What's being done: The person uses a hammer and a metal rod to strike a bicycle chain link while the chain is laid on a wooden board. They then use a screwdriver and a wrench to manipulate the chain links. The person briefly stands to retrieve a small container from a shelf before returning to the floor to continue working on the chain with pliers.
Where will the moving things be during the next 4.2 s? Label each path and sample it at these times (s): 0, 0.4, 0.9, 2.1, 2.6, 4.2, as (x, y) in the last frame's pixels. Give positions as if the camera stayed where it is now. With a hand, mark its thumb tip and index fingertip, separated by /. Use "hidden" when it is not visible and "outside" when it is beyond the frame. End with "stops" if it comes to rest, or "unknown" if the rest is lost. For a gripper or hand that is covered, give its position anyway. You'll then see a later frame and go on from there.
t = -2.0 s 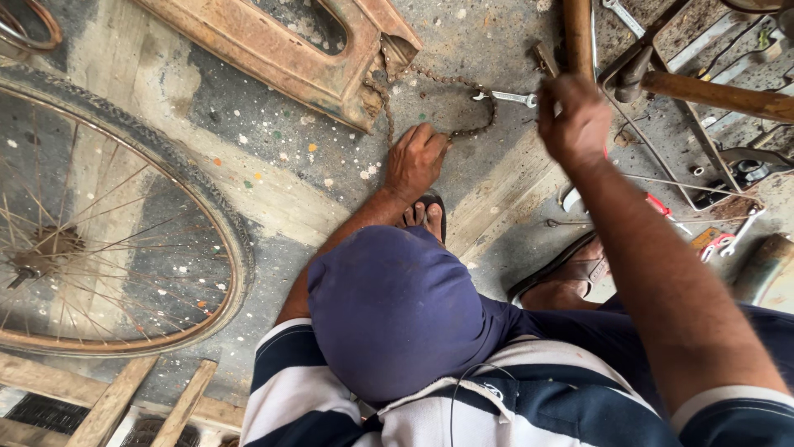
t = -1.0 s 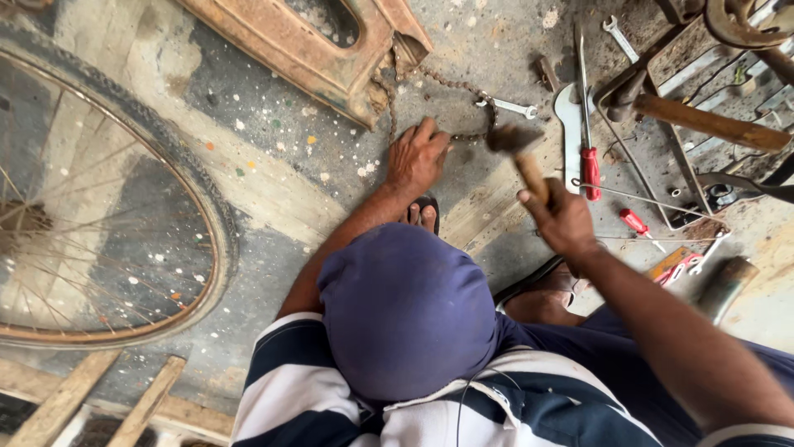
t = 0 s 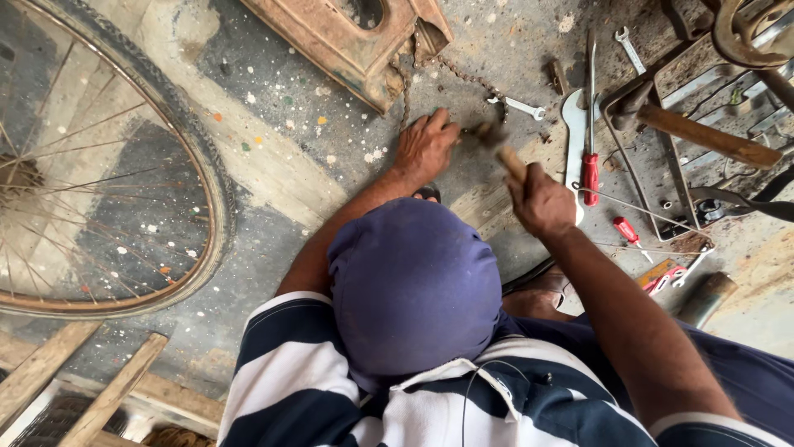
small wooden-handled hammer: (510, 159) (511, 151) (523, 163) (512, 214) (508, 210) (501, 203)
rusty bicycle chain: (494, 106) (495, 101) (488, 100) (491, 122) (490, 119) (471, 131)
left hand: (455, 140)/(454, 132) (454, 139)/(450, 134) (448, 137)/(451, 130) (451, 146)/(473, 131) (449, 144)/(470, 130) (405, 167)/(404, 150)
right hand: (514, 180)/(532, 179) (511, 176)/(535, 178) (515, 183)/(536, 180) (491, 212)/(489, 199) (489, 211)/(487, 200) (484, 204)/(488, 186)

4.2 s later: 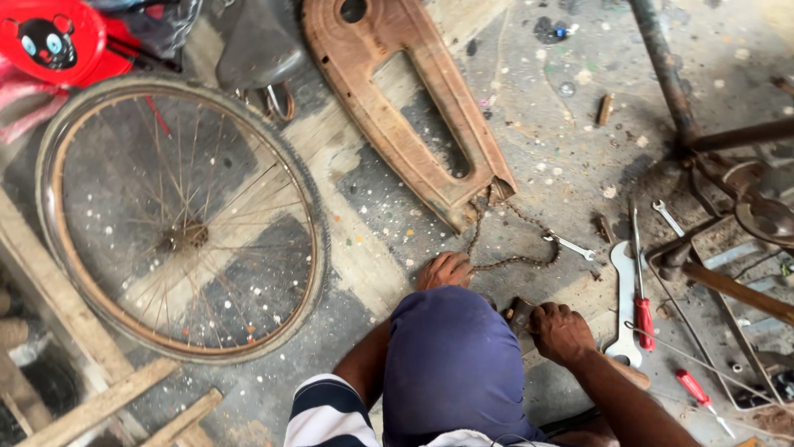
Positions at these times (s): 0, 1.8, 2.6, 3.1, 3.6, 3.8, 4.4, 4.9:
small wooden-handled hammer: (552, 332) (557, 339) (557, 339) (557, 339) (563, 345) stops
rusty bicycle chain: (527, 261) (535, 263) (535, 263) (535, 263) (535, 263) (535, 263) (540, 263) (544, 262)
short metal punch rod: hidden hidden hidden (472, 200) (501, 247) (499, 246) (497, 240) (519, 251)
right hand: (536, 329)/(541, 314) (544, 140)/(524, 98) (539, 142)/(523, 100) (542, 170)/(553, 153) (538, 342)/(546, 318) (539, 341)/(544, 319) (537, 344)/(546, 316) (528, 339)/(544, 313)

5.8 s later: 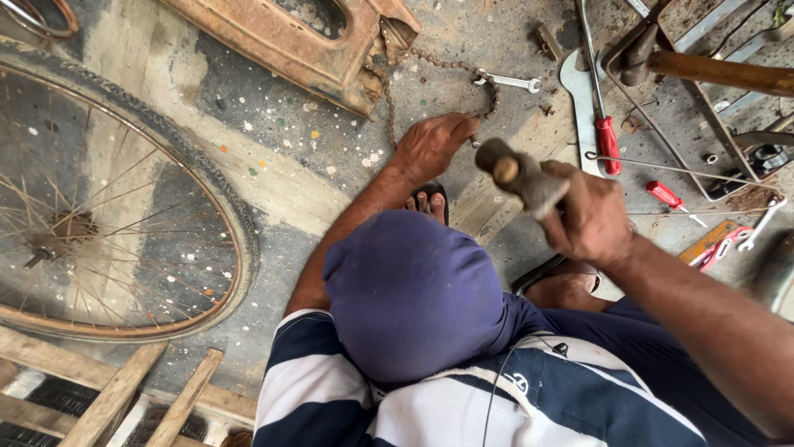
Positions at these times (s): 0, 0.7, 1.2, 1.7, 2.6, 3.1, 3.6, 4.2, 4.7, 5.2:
small wooden-handled hammer: (540, 186) (533, 223) (536, 216) (528, 197) (547, 215) (539, 203) stops
rusty bicycle chain: (489, 109) (487, 111) (489, 111) (488, 111) (483, 116) (474, 90) (481, 98) (488, 95) (486, 90) (487, 63)
short metal punch rod: (471, 139) (437, 105) (458, 111) (465, 116) (417, 99) (428, 93) stops
left hand: (455, 129)/(475, 120) (449, 109)/(449, 99) (460, 117)/(460, 106) (459, 117)/(466, 110) (444, 104)/(438, 95) (444, 132)/(453, 118) (438, 164)/(441, 148) (443, 155)/(450, 139) (444, 151)/(451, 134) (441, 146)/(443, 130)
right hand: (529, 201)/(542, 164) (499, 228)/(512, 201) (496, 218)/(508, 195) (504, 202)/(517, 184) (511, 215)/(518, 192) (476, 131)/(477, 117) (450, 163)/(461, 156) (454, 154)/(461, 146) (456, 149)/(462, 140) (455, 140)/(459, 125)

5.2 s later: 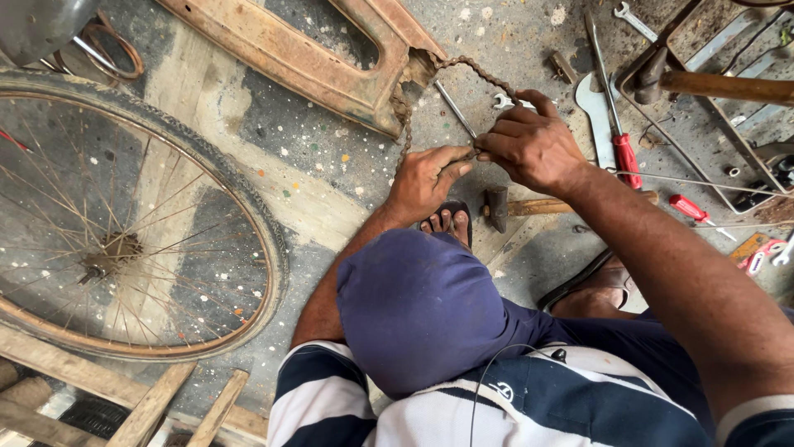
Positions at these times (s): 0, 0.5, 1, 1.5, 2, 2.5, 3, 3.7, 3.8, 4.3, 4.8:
rusty bicycle chain: (505, 89) (503, 101) (501, 103) (500, 94) (499, 95) (479, 71) (485, 47) (492, 39) (478, 50) (517, 85) (551, 59)
left hand: (466, 165)/(467, 150) (459, 164)/(460, 153) (452, 163)/(454, 152) (451, 167)/(453, 156) (449, 158)/(451, 144) (439, 136)/(443, 120) (447, 133)/(447, 125) (445, 112)/(446, 108) (446, 110)/(446, 106) (461, 110)/(458, 100) (508, 81)/(499, 86)
right hand: (478, 158)/(481, 145) (471, 158)/(477, 154) (466, 160)/(470, 155) (460, 153)/(466, 151) (463, 155)/(472, 150) (465, 128)/(468, 126) (463, 127)/(461, 119) (458, 106)/(462, 106) (451, 107)/(460, 107) (507, 111)/(529, 72) (613, 161)/(625, 156)

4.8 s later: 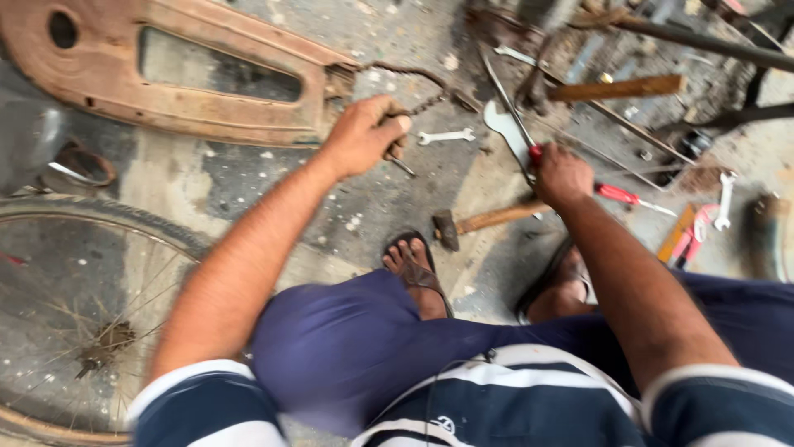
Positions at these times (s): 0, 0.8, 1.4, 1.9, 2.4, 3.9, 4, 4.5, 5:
rusty bicycle chain: (437, 97) (451, 70) (451, 91) (454, 94) (455, 91) (449, 97) (448, 96) (447, 75) (443, 71)
long red-handled screwdriver: (519, 122) (518, 160) (554, 186) (530, 194) (525, 189) (511, 190) (511, 188) (521, 173) (484, 199)
left hand: (407, 121)/(402, 126) (441, 100)/(438, 95) (441, 117)/(439, 113) (441, 120)/(437, 109) (444, 119)/(438, 108) (433, 123)/(433, 126) (434, 123)/(434, 125) (437, 102)/(436, 99) (433, 99)/(432, 94)
right hand: (540, 164)/(550, 157) (548, 178)/(547, 169) (579, 240)/(589, 199) (564, 234)/(563, 203) (554, 225)/(556, 201) (532, 225)/(531, 196) (531, 223)/(530, 194) (538, 211)/(545, 182) (509, 230)/(504, 210)

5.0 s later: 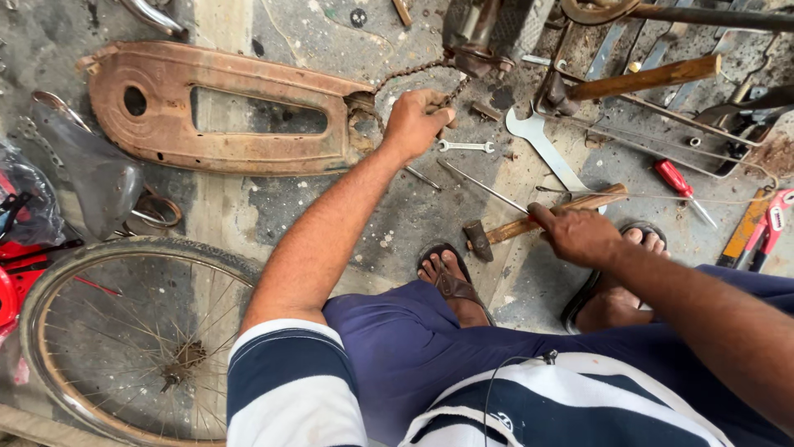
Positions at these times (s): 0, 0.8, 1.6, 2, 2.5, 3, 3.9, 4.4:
rusty bicycle chain: (459, 84) (456, 115) (457, 111) (465, 109) (461, 118) (465, 119) (460, 124) (458, 107)
long red-handled screwdriver: (515, 205) (494, 202) stops
short red-handled screwdriver: (681, 187) (683, 183) (607, 190) (476, 176) (459, 168) (463, 169) (468, 168) (472, 153)
left hand: (451, 113)/(450, 107) (440, 144)/(435, 138) (445, 142)/(437, 134) (457, 141)/(444, 133) (449, 146)/(445, 138) (451, 146)/(446, 142) (432, 145)/(441, 143) (452, 139)/(439, 128)
right hand: (543, 235)/(538, 215) (674, 189)/(687, 182) (625, 203)/(616, 159) (492, 187)/(491, 166) (487, 187)/(479, 167) (489, 186)/(480, 166) (494, 190)/(475, 164) (506, 173)/(487, 153)

